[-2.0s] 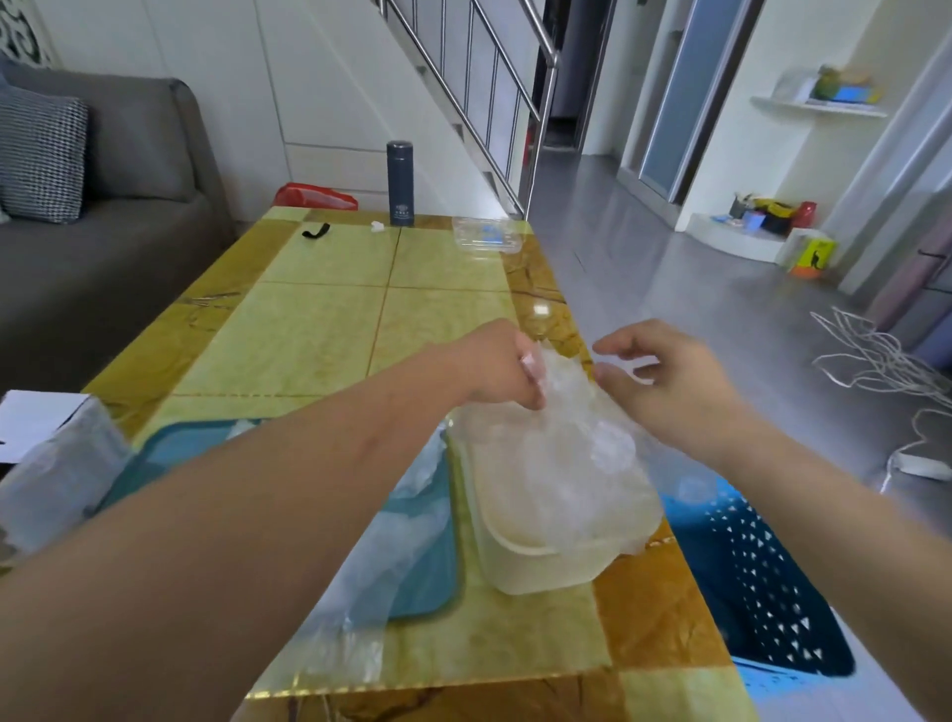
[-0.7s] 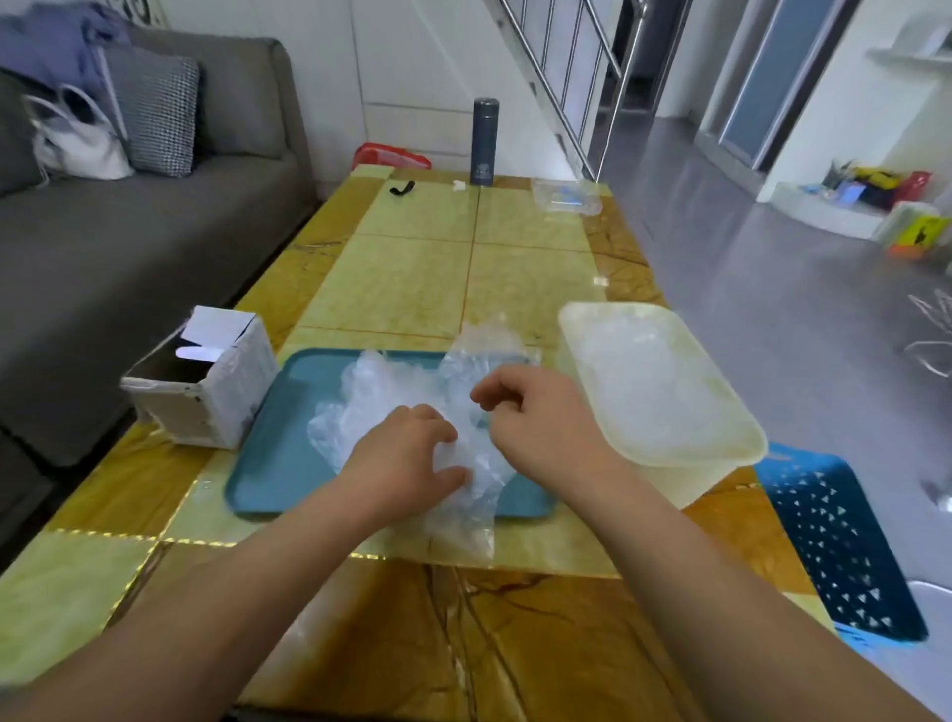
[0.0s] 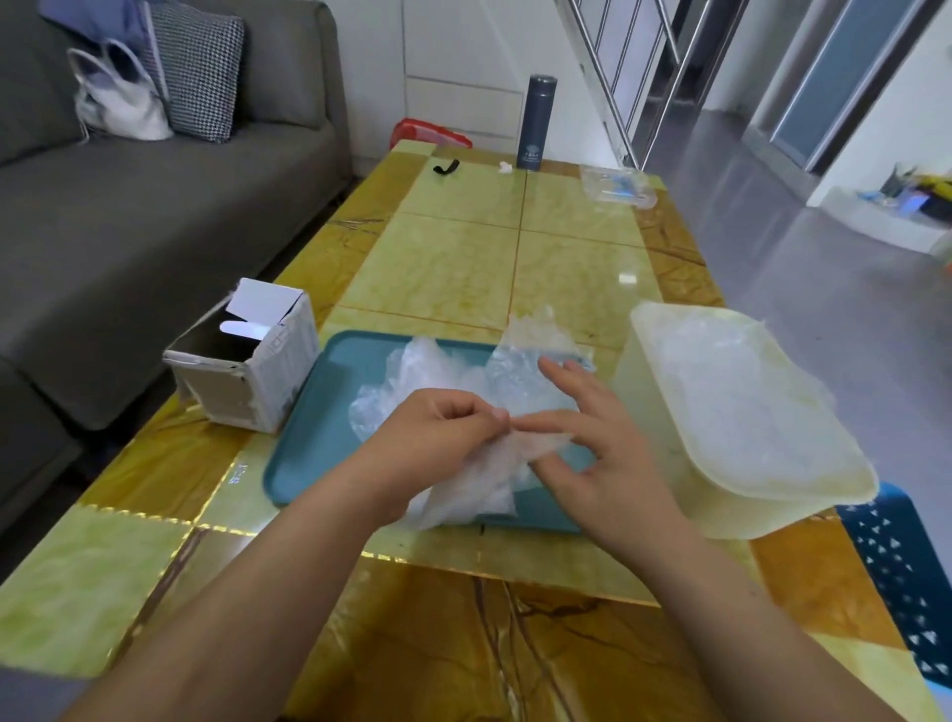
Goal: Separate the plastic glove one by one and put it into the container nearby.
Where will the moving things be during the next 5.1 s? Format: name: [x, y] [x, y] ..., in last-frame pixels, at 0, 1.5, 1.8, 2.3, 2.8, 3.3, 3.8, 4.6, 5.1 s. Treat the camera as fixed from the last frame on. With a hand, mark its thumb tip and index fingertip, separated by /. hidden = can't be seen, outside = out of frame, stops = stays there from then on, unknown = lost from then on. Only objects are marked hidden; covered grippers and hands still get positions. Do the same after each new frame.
clear plastic glove: [479, 473] [527, 590] [534, 515] [528, 521] [877, 497] [778, 453] [727, 398] [706, 413] hidden
left hand: [506, 402]/[514, 430] [511, 449]/[529, 458] [490, 460]/[483, 439] [501, 361]/[497, 370] [877, 265]/[873, 283] [690, 330]/[707, 328] [663, 270]/[659, 267] [688, 352]/[691, 357] [505, 491]/[488, 454]
right hand: [523, 437]/[507, 420] [516, 498]/[517, 506] [574, 428]/[567, 444] [559, 538]/[557, 546] [839, 514]/[824, 529] [782, 348]/[795, 366] [720, 323]/[729, 335] [701, 445]/[693, 437] [562, 451]/[526, 435]

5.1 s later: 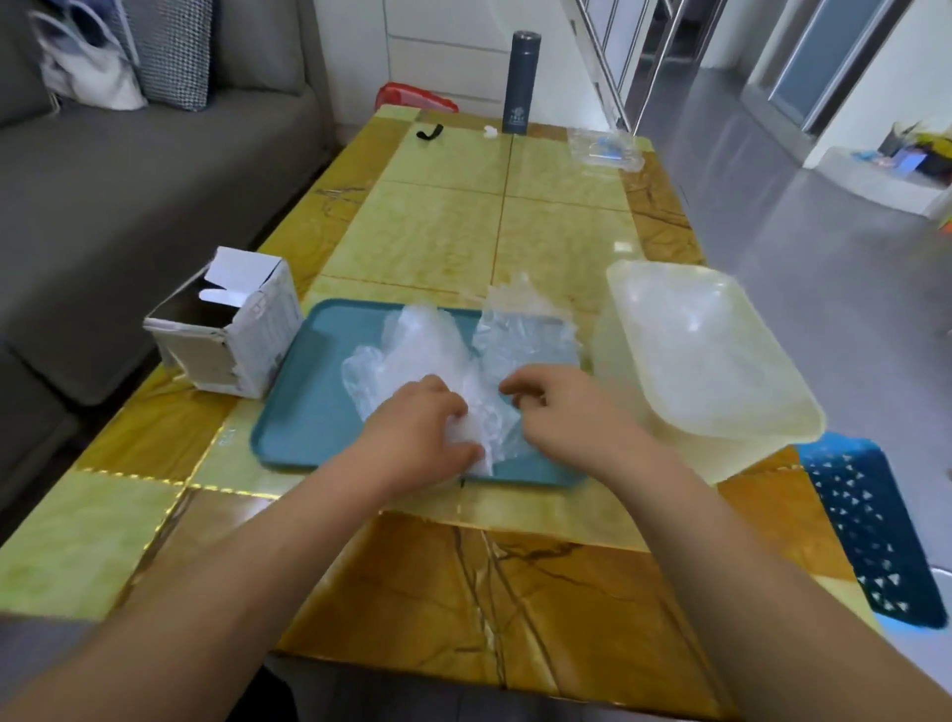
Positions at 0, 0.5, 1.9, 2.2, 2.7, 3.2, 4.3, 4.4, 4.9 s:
clear plastic glove: [476, 417] [457, 395] [487, 462] [456, 433] [474, 431] [480, 439] [620, 314] [624, 312] [723, 324]
left hand: [480, 447]/[465, 413] [431, 377]/[427, 391] [424, 388]/[394, 407] [450, 383]/[450, 392] [412, 343]/[401, 369] [413, 349]/[418, 354] [547, 227]/[556, 240] [564, 205]/[572, 217] [681, 240]/[685, 264]
right hand: [530, 405]/[497, 392] [482, 437]/[496, 380] [483, 434]/[494, 448] [471, 415]/[453, 404] [508, 404]/[503, 413] [502, 412]/[502, 431] [710, 256]/[740, 285] [718, 268]/[747, 293] [727, 279]/[739, 279]

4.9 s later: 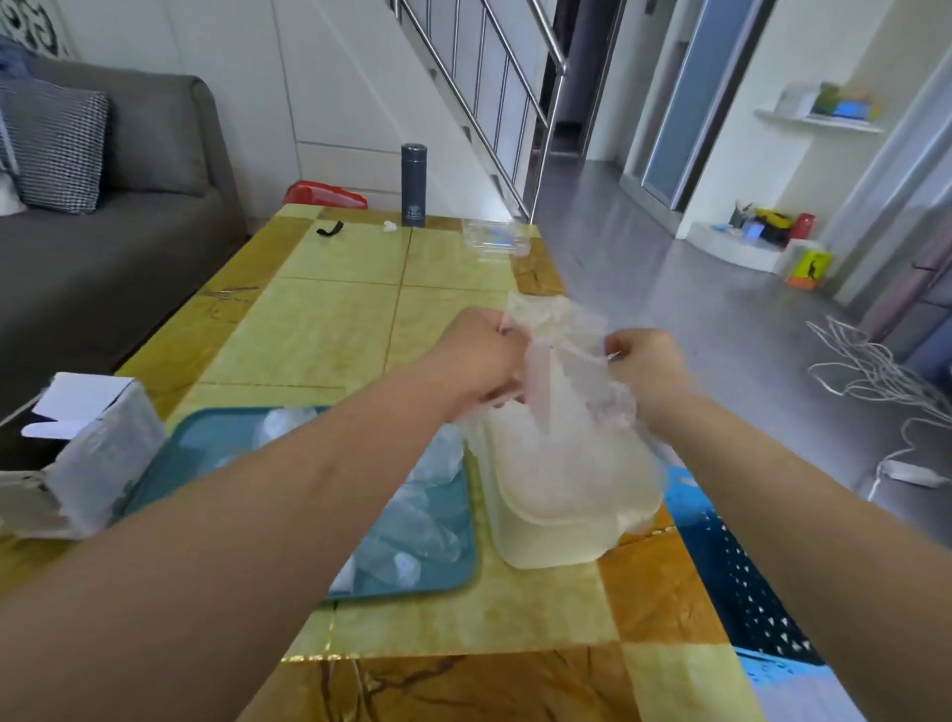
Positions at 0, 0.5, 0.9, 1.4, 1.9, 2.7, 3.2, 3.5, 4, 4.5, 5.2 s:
clear plastic glove: [573, 409] [541, 447] [541, 464] hidden hidden hidden hidden hidden hidden hidden hidden
clear plastic glove: [409, 533] [409, 533] [409, 533] [409, 533] [317, 457] [349, 590] [331, 597] [321, 599] [337, 630] [358, 654] [317, 553]
left hand: [523, 338]/[530, 359] [531, 398]/[521, 382] [453, 384]/[455, 379] [363, 494]/[369, 501] [321, 459]/[333, 452] [333, 564]/[348, 507] [314, 564]/[306, 559] [281, 560]/[263, 542] [316, 540]/[310, 537] [278, 509]/[272, 528] [263, 398]/[302, 452]
right hand: [570, 368]/[587, 365] [530, 447]/[523, 403] [522, 463]/[523, 426] [389, 511]/[392, 450] [325, 520]/[339, 510] [337, 556]/[341, 519] [340, 528]/[350, 536] [343, 563]/[345, 553] [349, 523]/[342, 528] [348, 563]/[344, 579] [348, 477]/[343, 493]

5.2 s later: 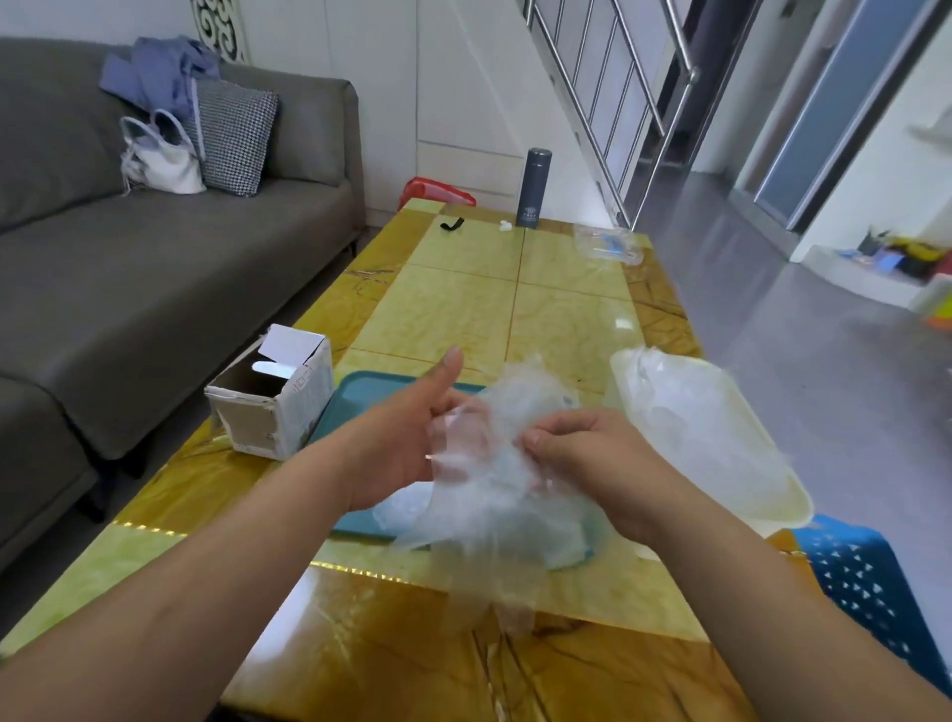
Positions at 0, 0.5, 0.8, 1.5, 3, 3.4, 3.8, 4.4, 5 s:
clear plastic glove: [498, 499] [551, 514] [579, 511] [750, 520] [668, 451] hidden hidden hidden hidden
clear plastic glove: hidden hidden hidden hidden hidden hidden [436, 458] [490, 440] [503, 522]
left hand: [473, 361]/[487, 413] [488, 363]/[499, 389] [540, 402]/[551, 411] [709, 363]/[685, 367] [605, 419]/[622, 420] [477, 515]/[465, 499] [452, 495]/[457, 500] [485, 459]/[473, 434] [453, 444]/[455, 439]
right hand: [522, 441]/[517, 453] [564, 457]/[551, 466] [590, 455]/[581, 462] [820, 514]/[805, 526] [662, 473]/[645, 440] [579, 438]/[540, 408] [489, 522]/[482, 474] [509, 449]/[500, 428] [519, 459]/[504, 472]

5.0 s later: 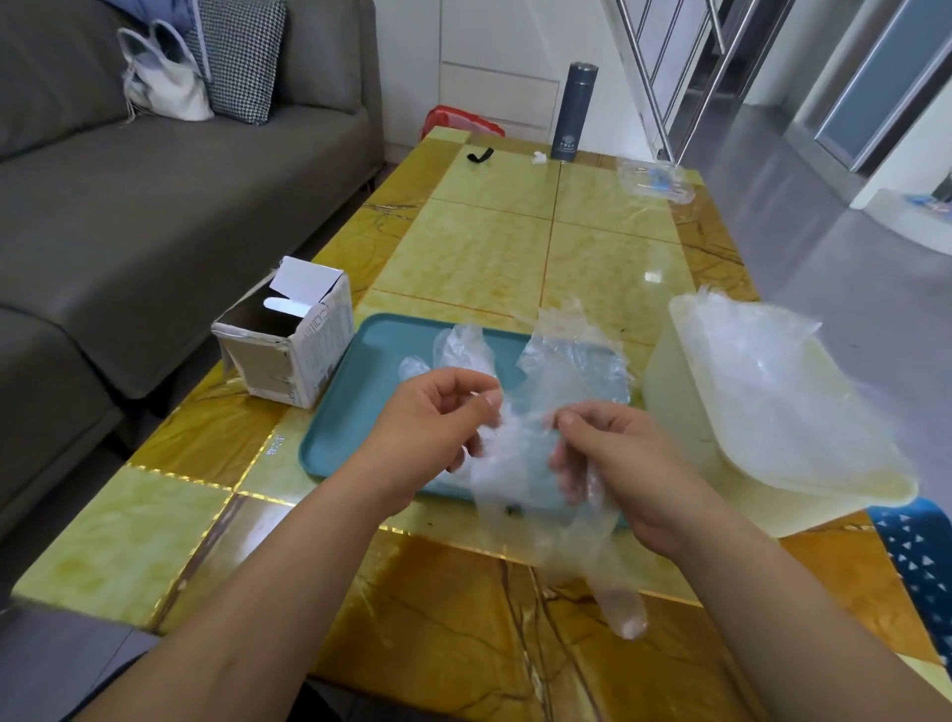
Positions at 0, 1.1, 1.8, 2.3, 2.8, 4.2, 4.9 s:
clear plastic glove: [543, 484] [505, 465] [537, 474] [630, 447] [763, 440] [763, 407] [753, 431]
left hand: [489, 395]/[491, 390] [482, 387]/[484, 391] [481, 339]/[482, 340] [581, 365]/[587, 363] [701, 305]/[693, 312] [665, 304]/[690, 279] [751, 408]/[736, 415]
right hand: [563, 415]/[545, 429] [517, 439]/[517, 456] [592, 443]/[572, 456] [652, 389]/[644, 393] [850, 420]/[838, 444] [779, 337]/[829, 287] [726, 446]/[710, 427]

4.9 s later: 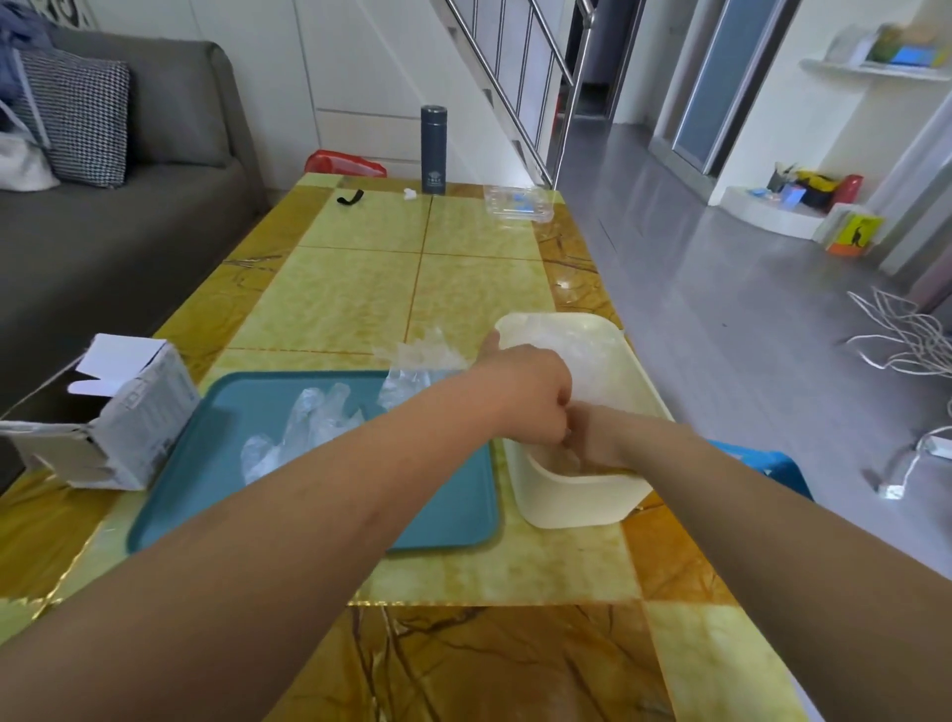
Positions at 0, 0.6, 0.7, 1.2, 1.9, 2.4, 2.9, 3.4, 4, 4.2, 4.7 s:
clear plastic glove: hidden [323, 480] [309, 484] [311, 499] [391, 535] [334, 514] [359, 497] [501, 477] [600, 474] [593, 417] [569, 400]
stack of clear plastic gloves: [305, 439] [293, 475] [281, 479] [275, 530] [291, 489] [278, 576] stops
left hand: [558, 413]/[552, 420] [347, 562]/[330, 535] [339, 568]/[330, 542] [305, 464]/[309, 486] [313, 560]/[308, 555] [248, 466]/[248, 450] [296, 400]/[271, 362] [506, 325]/[510, 329] [559, 337]/[554, 343] [533, 330]/[545, 328] [537, 326]/[528, 309]
right hand: [555, 450]/[549, 433] [406, 477]/[374, 469] [402, 508]/[368, 493] [347, 489]/[351, 506] [371, 468]/[382, 489] [409, 497]/[367, 446] [359, 466]/[361, 431] [511, 436]/[530, 447] [624, 378]/[620, 387] [625, 313]/[633, 315] [579, 320]/[596, 303]

